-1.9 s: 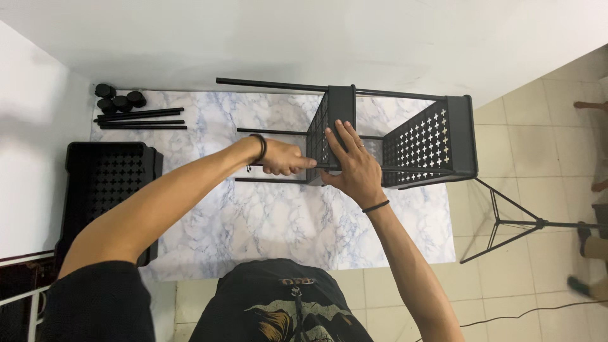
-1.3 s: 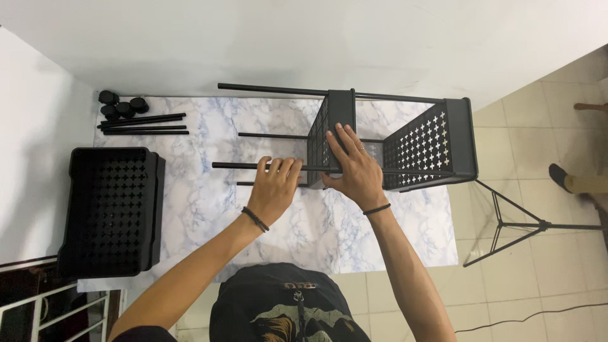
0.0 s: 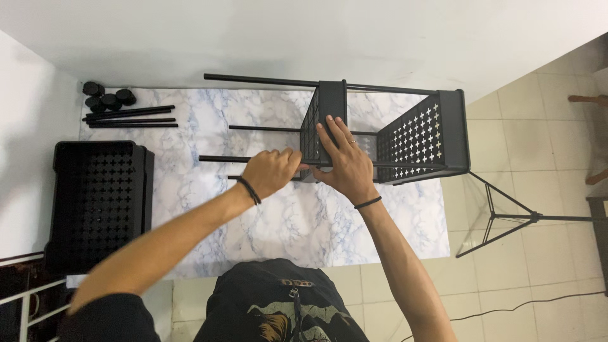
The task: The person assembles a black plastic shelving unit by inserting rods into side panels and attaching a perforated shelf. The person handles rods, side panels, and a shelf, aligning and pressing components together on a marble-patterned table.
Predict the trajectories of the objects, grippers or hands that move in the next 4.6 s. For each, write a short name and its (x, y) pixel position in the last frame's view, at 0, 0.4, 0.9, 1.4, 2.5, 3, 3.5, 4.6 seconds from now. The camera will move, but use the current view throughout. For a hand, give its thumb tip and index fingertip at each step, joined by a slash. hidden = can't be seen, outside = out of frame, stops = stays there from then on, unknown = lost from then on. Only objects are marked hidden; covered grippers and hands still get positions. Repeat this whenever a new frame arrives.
black shelving unit frame: (359, 131) (361, 130) (361, 131) (361, 132) (362, 130) (364, 132) (364, 132) (383, 129)
black rod: (258, 161) (263, 160) (260, 159) (262, 158) (264, 157) (268, 157) (283, 148) (283, 148)
left hand: (308, 167)/(291, 162) (311, 159)/(279, 165) (289, 169)/(284, 155) (295, 166)/(271, 165) (312, 162)/(300, 156) (322, 157)/(293, 161) (273, 180)/(264, 165) (160, 186)/(161, 187)
right hand: (316, 169)/(318, 125) (317, 166)/(318, 126) (317, 167)/(319, 125) (316, 166)/(319, 125) (315, 167)/(321, 122) (321, 166)/(323, 123) (322, 171)/(326, 124) (208, 172)/(208, 160)

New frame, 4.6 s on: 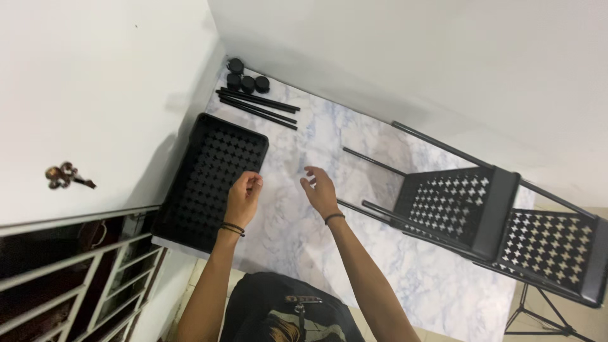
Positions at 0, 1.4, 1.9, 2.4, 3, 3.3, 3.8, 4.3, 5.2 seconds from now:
black rod: (258, 114) (277, 125) (302, 178) (293, 150) (269, 100) (262, 92) (260, 105) stops
black perforated shelf tray: (211, 182) (211, 182) (211, 182) (211, 182) (211, 182) (211, 182) (211, 182) (211, 182) (249, 208)
left hand: (263, 181)/(261, 180) (247, 146)/(247, 148) (276, 197)/(273, 193) (291, 191)/(288, 183) (257, 130)/(256, 132) (257, 144)/(251, 140) (249, 175)/(243, 171) (242, 199)/(226, 185) (192, 226)/(161, 203)
right hand: (302, 180)/(306, 169) (309, 153)/(310, 152) (329, 212)/(328, 209) (315, 174)/(316, 172) (302, 124)/(303, 118) (296, 116)/(299, 106) (259, 166)/(265, 160) (239, 182)/(248, 176) (296, 204)/(296, 188)

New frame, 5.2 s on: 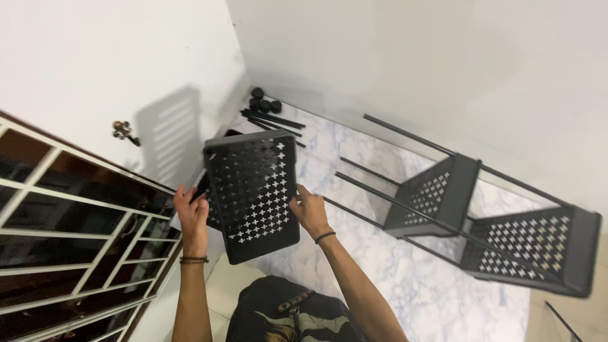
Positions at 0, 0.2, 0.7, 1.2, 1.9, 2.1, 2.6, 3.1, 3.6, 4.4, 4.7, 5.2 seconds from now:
black shelving unit frame: (461, 214) (461, 214) (461, 214) (461, 214) (451, 205) (452, 205) (452, 201) (451, 199) (449, 200) (440, 199) stops
black rod: (385, 196) (385, 196) (385, 196) (385, 196) (380, 192) (380, 192) (380, 189) (379, 190) (375, 191) stops
black perforated shelf tray: (252, 197) (251, 200) (255, 161) (296, 139) (312, 142) (314, 140) (317, 138) (323, 139) stops
left hand: (204, 203)/(182, 187) (220, 193)/(213, 177) (248, 169)/(227, 163) (296, 158)/(276, 151) (317, 164)/(290, 148) (322, 169)/(291, 147) (309, 152)/(297, 135) (311, 152)/(311, 135) stops
right hand: (293, 199)/(293, 186) (299, 202)/(297, 187) (322, 200)/(324, 184) (386, 193)/(393, 184) (382, 193)/(384, 191) (383, 193)/(383, 191) (375, 193)/(379, 192) (372, 191)/(377, 192) (369, 190)/(374, 190) stops

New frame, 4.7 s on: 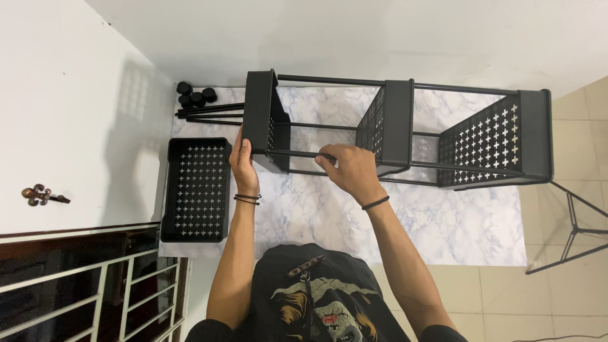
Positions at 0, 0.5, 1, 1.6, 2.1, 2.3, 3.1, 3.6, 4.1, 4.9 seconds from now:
black shelving unit frame: (401, 133) (400, 130) (398, 128) (395, 130) (391, 128) (391, 128) (390, 129) (390, 129) (389, 130) (383, 127)
left hand: (245, 140)/(247, 123) (248, 141)/(248, 123) (254, 139)/(248, 115) (255, 129)/(251, 113) stops
right hand: (317, 159)/(322, 156) (316, 158)/(321, 154) (300, 159)/(309, 153) (281, 159)/(296, 156) (276, 160)/(294, 157) (275, 157)/(293, 158) (273, 155)/(294, 160) (276, 159)/(296, 157) (275, 156)/(292, 157) (293, 158)/(312, 154)

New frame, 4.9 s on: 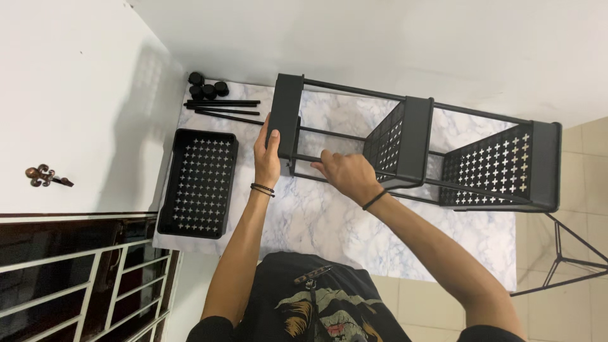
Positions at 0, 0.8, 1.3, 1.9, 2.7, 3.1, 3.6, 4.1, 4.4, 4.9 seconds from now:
left hand: (276, 130)/(272, 113) (277, 130)/(275, 111) (267, 121)/(275, 108) stops
right hand: (313, 166)/(332, 164) (314, 166)/(326, 162) (309, 167)/(327, 170) (305, 167)/(324, 170) (299, 160)/(324, 175) (298, 164)/(316, 161) (295, 159)/(310, 168) (300, 163)/(312, 160) (301, 162)/(313, 157) (294, 154)/(312, 168)

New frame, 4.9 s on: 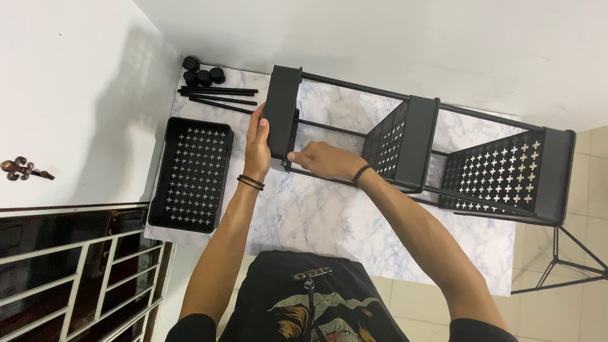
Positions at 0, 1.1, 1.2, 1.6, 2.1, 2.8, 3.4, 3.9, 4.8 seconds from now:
black shelving unit frame: (408, 147) (405, 146) (406, 146) (402, 146) (406, 157) (406, 157) (403, 159) (409, 154) (397, 165)
black rod: (339, 166) (337, 165) (339, 163) (336, 170) (336, 170) (336, 170) (337, 175) (343, 168) (356, 122)
black perforated shelf tray: (282, 115) (281, 115) (284, 114) (278, 122) (282, 132) (282, 132) (280, 131) (285, 126) (285, 145)
left hand: (262, 118)/(267, 103) (261, 117)/(269, 105) (259, 114)/(269, 103) (259, 134)/(263, 120) (276, 185)/(253, 160) (292, 190)/(261, 170) (289, 179)/(271, 154) (294, 169)/(279, 147) (301, 135)/(290, 104)
right hand: (289, 154)/(309, 169) (286, 159)/(297, 162) (286, 159)/(297, 154) (304, 165)/(313, 153) (388, 219)/(401, 216) (379, 205)/(407, 199) (378, 194)/(401, 175) (389, 183)/(400, 167) (407, 143)/(414, 125)

